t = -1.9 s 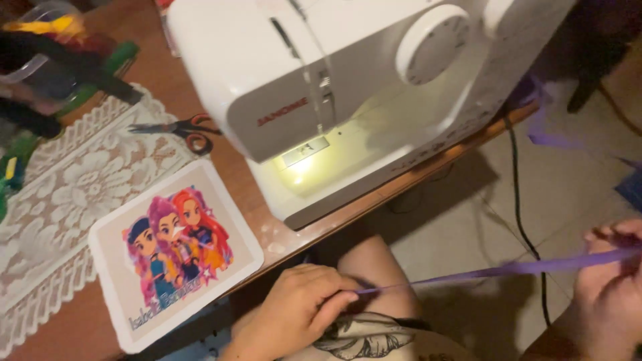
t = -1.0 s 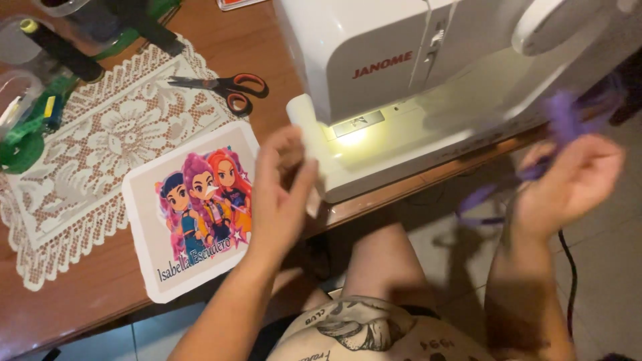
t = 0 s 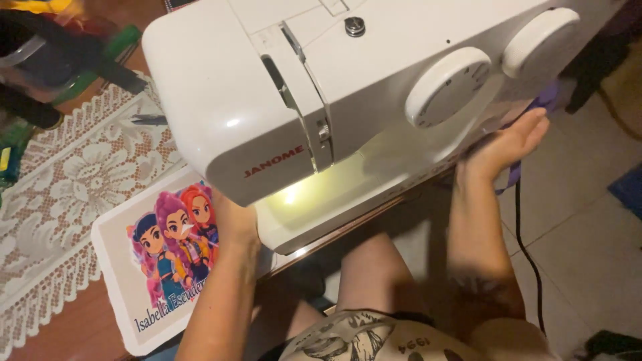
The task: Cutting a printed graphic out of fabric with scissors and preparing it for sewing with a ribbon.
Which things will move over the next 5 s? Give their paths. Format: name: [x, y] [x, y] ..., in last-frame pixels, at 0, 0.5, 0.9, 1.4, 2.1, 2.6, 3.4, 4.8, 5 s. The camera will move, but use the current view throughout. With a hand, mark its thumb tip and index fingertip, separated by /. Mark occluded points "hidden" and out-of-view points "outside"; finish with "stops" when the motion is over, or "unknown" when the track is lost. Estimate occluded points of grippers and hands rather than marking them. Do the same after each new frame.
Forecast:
purple ribbon: [514, 172] [488, 195] [424, 247] [408, 258] [412, 265] [412, 257] [417, 234] [358, 270] [333, 295]
fabric with printed cartoon girls: [169, 253] [169, 253] [169, 253] [169, 253] [169, 253] [169, 253] [169, 253] outside outside
white Janome sewing machine: [366, 115] [348, 132] stops
left hand: [249, 162]/[236, 149] [222, 249]/[212, 228] [318, 288]/[318, 289] [293, 294]/[290, 310] [313, 290]/[331, 272] [309, 273]/[313, 279] [325, 285]/[330, 298] outside outside/[171, 355]
right hand: [541, 115]/[546, 117] [509, 210]/[489, 221] [352, 290]/[346, 267] [318, 285]/[323, 282] [331, 290]/[338, 300] [335, 278]/[332, 283] [333, 295]/[337, 304] outside/[276, 358] outside

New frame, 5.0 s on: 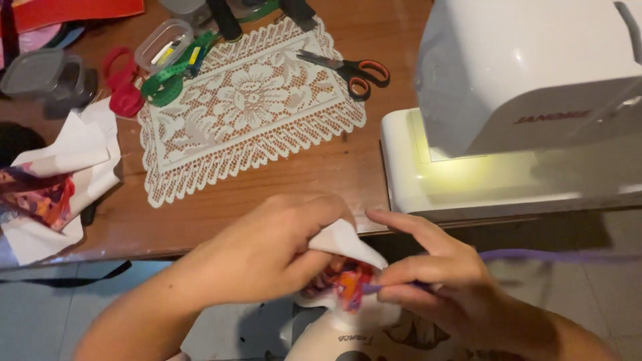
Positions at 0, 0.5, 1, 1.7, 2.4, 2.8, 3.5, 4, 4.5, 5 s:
purple ribbon: [522, 255] [588, 236] [583, 239] [581, 237] [587, 233] [571, 243] [586, 239] [585, 232] [591, 223] [593, 221]
fabric with printed cartoon girls: [346, 271] [391, 237] [389, 238] [393, 248] [396, 250] [395, 232] [388, 213] [381, 223] [376, 231] [386, 217]
left hand: [325, 249]/[346, 242] [419, 218]/[420, 214] [429, 216]/[430, 214] [435, 215]/[442, 215] [443, 213]/[440, 218] [435, 177]/[425, 169] [401, 148]/[384, 148] [394, 123]/[381, 121] [366, 131]/[359, 129] [371, 137]/[367, 135]
right hand: [386, 293]/[375, 284] [465, 233]/[457, 224] [449, 228]/[440, 221] [444, 238]/[437, 228] [439, 235]/[437, 236] [437, 214]/[438, 196] [469, 194]/[469, 233] [433, 211]/[456, 232] [439, 202]/[457, 241] [448, 198]/[467, 237]

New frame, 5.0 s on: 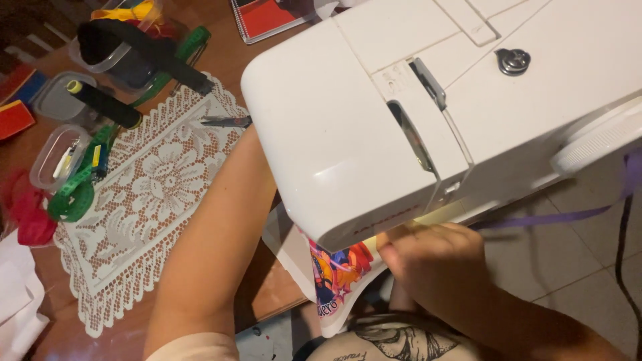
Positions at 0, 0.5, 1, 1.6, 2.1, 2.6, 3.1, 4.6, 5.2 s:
purple ribbon: [522, 222] [527, 229] [495, 240] [496, 238] [502, 246] [486, 250] [500, 240] stops
fabric with printed cartoon girls: [336, 266] [333, 265] [311, 259] [310, 258] [308, 257] [306, 253] [309, 253] [314, 257] [314, 257]
left hand: [306, 177]/[301, 176] [328, 206]/[321, 200] [360, 271]/[340, 253] [365, 278]/[353, 253] [366, 284]/[353, 254] [367, 279]/[361, 254] [364, 276]/[371, 248] [374, 301]/[363, 250] [373, 302]/[359, 252]
right hand: [386, 232]/[416, 268] [380, 230]/[412, 266] [406, 249]/[411, 272] [401, 256]/[398, 235] [404, 255]/[402, 235] [393, 271]/[392, 243] [407, 268]/[387, 243] [400, 265]/[389, 249] [403, 262]/[390, 259]

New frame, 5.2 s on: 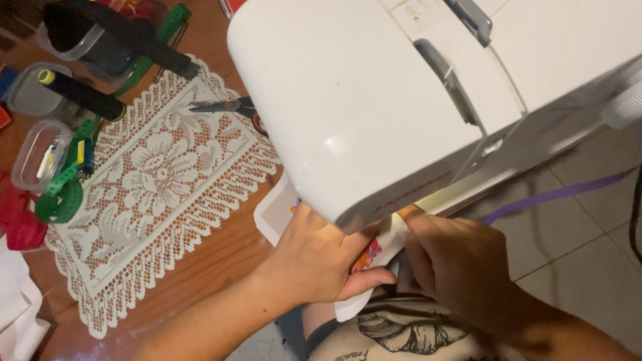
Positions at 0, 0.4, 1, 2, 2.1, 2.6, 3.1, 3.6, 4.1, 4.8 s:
fabric with printed cartoon girls: [326, 236] [320, 231] [311, 218] [305, 213] [307, 212] [305, 217] [300, 214] [296, 207] [294, 200] [292, 203]
left hand: [394, 278]/[374, 227] [393, 278]/[368, 228] [391, 282]/[372, 215] [387, 295]/[388, 223] [391, 299]/[387, 225] [394, 307]/[388, 222] [393, 302]/[374, 227] [392, 291]/[382, 218] [386, 283]/[377, 213] [393, 296]/[394, 220]
right hand: [421, 235]/[407, 233] [417, 236]/[425, 251] [416, 218]/[438, 246] [413, 243]/[411, 216] [417, 244]/[410, 219] [425, 237]/[404, 229] [421, 242]/[425, 259] [422, 237]/[433, 256] [409, 224]/[439, 248] [431, 239]/[431, 272]

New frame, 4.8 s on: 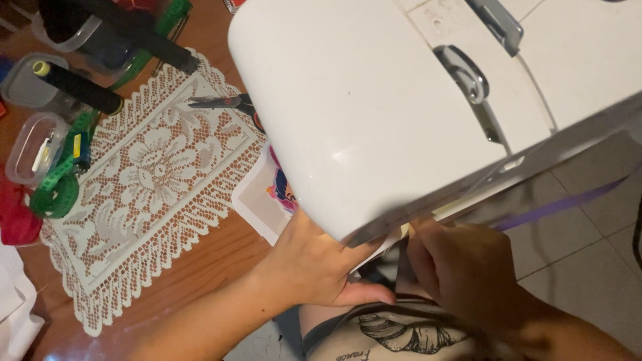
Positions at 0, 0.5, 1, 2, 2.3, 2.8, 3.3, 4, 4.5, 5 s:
purple ribbon: [537, 214] [539, 214] [544, 218] [530, 220] [533, 223] [535, 217] [541, 217] [515, 213] [521, 222] [531, 218]
fabric with printed cartoon girls: [293, 206] [293, 201] [294, 197] [293, 187] [294, 185] [298, 187] [298, 185] [293, 186] [294, 184] [293, 195]
left hand: [395, 303]/[397, 226] [393, 297]/[386, 222] [385, 289]/[364, 231] [381, 282]/[353, 233] [378, 287]/[350, 232] [384, 284]/[352, 234] [392, 287]/[352, 232] [388, 297]/[350, 239] [390, 304]/[354, 232] [404, 300]/[364, 220]
right hand: [434, 245]/[433, 279] [426, 254]/[432, 265] [413, 236]/[435, 259] [408, 238]/[410, 235] [406, 239]/[412, 239] [418, 243]/[414, 249] [412, 236]/[432, 261] [403, 240]/[414, 258] [404, 266]/[409, 276] [406, 238]/[419, 261]

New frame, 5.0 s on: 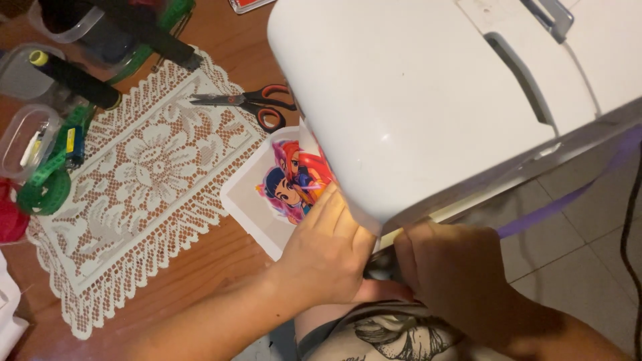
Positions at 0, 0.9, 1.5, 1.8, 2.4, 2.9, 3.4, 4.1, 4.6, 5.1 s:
purple ribbon: [532, 219] [536, 216] [458, 222] [458, 222] [558, 201] [560, 218] [517, 213] [522, 229] [528, 235] [550, 243]
fabric with printed cartoon girls: [301, 193] [306, 210] [311, 223] [321, 223] [336, 251] [342, 251] [344, 253] [341, 250] [337, 246] [336, 252]
left hand: [415, 296]/[373, 217] [401, 267]/[364, 217] [286, 135]/[300, 123] [281, 154]/[297, 130] [366, 226]/[346, 207] [385, 260]/[347, 226] [395, 276]/[352, 231] [399, 275]/[366, 234] [305, 92]/[326, 99] [314, 127]/[323, 123]
right hand: [411, 237]/[424, 260] [413, 230]/[428, 253] [455, 173]/[451, 171] [446, 171]/[454, 180] [436, 193]/[468, 213] [455, 200]/[462, 231] [413, 226]/[426, 252] [403, 231]/[408, 228] [414, 235]/[395, 212] [414, 228]/[397, 207]

